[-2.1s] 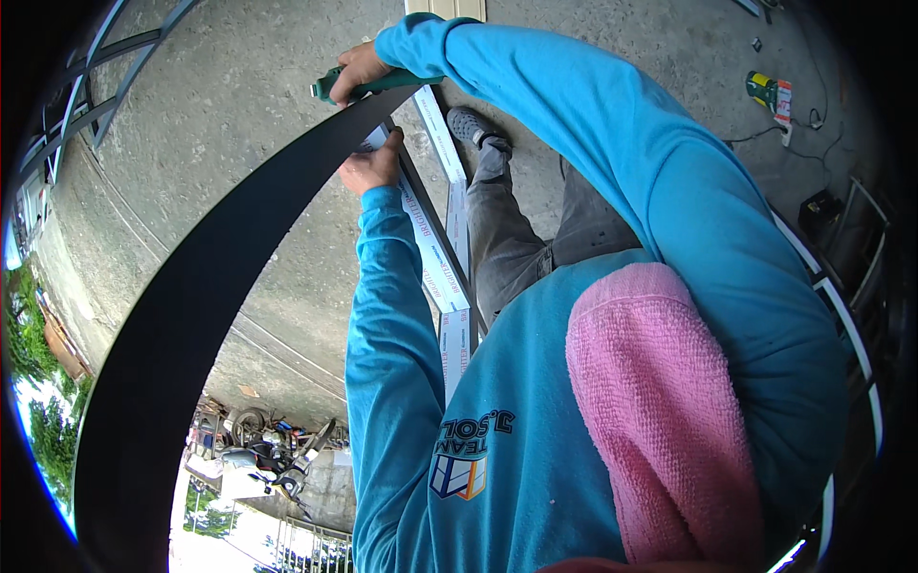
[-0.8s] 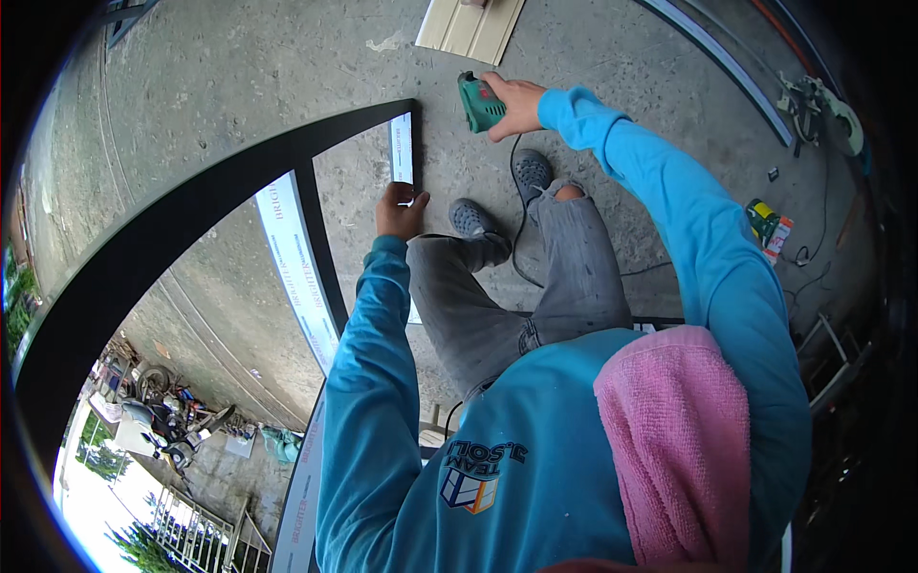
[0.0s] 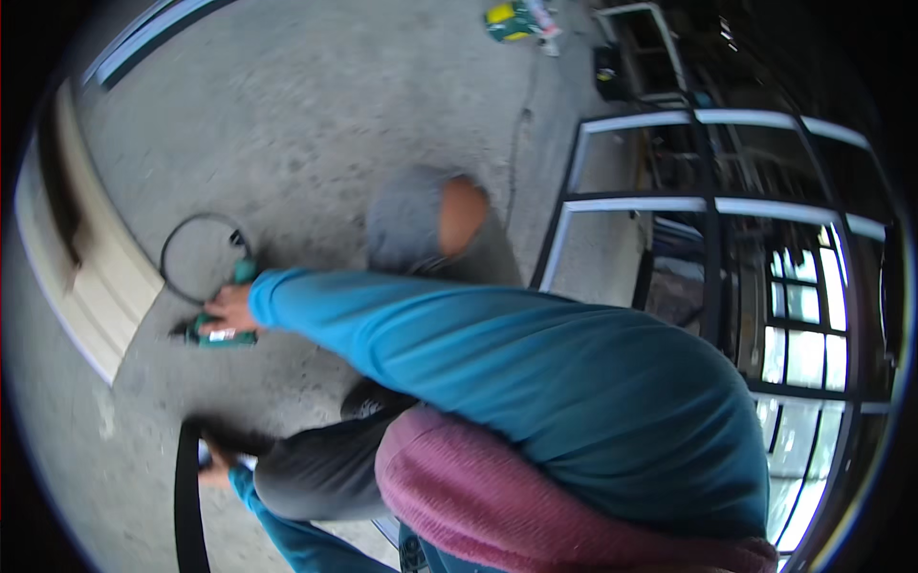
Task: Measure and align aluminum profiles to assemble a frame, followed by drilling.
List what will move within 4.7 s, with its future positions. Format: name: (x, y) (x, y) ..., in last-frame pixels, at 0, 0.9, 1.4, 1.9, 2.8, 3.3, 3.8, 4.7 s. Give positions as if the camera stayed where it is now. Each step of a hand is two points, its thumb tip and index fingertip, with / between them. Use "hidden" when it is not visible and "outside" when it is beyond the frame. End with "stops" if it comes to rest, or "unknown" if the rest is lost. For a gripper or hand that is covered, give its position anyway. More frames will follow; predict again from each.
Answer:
green corded electric drill: (219, 329) (175, 352) (175, 352) (175, 352) (205, 347) (231, 507) (261, 520) (259, 538)
black aluminum frame: (188, 501) (171, 560) (156, 569) (164, 559) (166, 564) (153, 570) outside outside
left hand: (237, 383)/(211, 390) (197, 428)/(178, 445) (200, 430)/(183, 441) (200, 430)/(177, 427) (200, 439)/(174, 432) (201, 435)/(179, 438) (194, 416)/(179, 436) (191, 440)/(177, 452)
right hand: (236, 333)/(194, 342) (183, 401)/(155, 401) (172, 418)/(158, 438) (185, 398)/(155, 408) (252, 287)/(192, 308) (271, 442)/(207, 427) (285, 457)/(230, 438) (287, 453)/(235, 429)

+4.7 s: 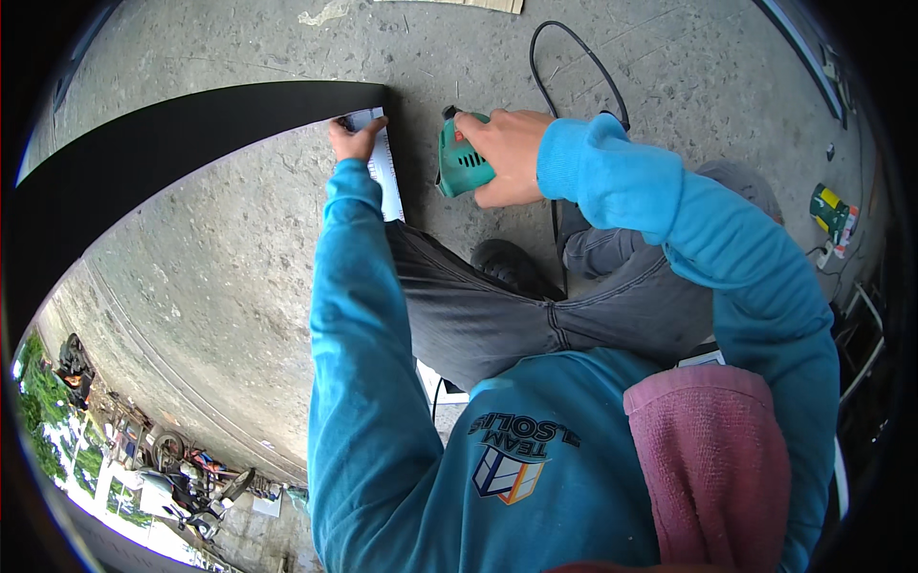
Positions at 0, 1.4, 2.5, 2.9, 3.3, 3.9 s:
green corded electric drill: (462, 155) (355, 158) (362, 157) (349, 158) (315, 170) (329, 165)
black aluminum frame: (151, 143) (154, 165) (161, 161) (160, 164) (172, 177) (192, 166)
left hand: (371, 117)/(342, 113) (100, 256)/(114, 173) (99, 256)/(113, 170) (100, 258)/(116, 167) (106, 255)/(150, 141) (103, 280)/(141, 165)
right hand: (490, 190)/(473, 132) (355, 189)/(357, 133) (380, 192)/(347, 149) (354, 195)/(352, 148) (331, 173)/(337, 162) (325, 185)/(329, 177)

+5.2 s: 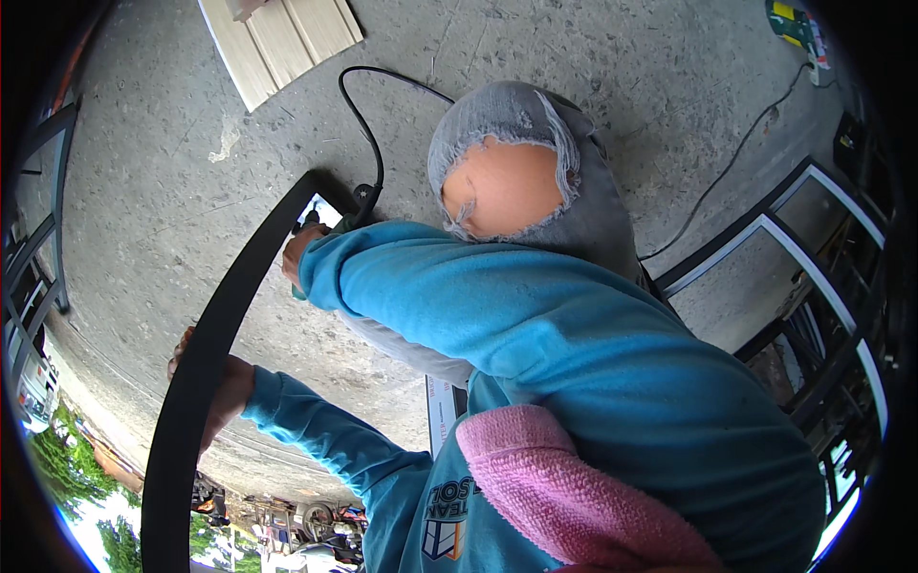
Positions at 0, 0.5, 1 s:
black aluminum frame: (204, 355) (195, 351) (171, 374)
left hand: (200, 456)/(176, 386) (195, 451)/(164, 368) (182, 436)/(148, 376)
right hand: (299, 276)/(302, 262) (305, 290)/(294, 289) (343, 277)/(332, 256)

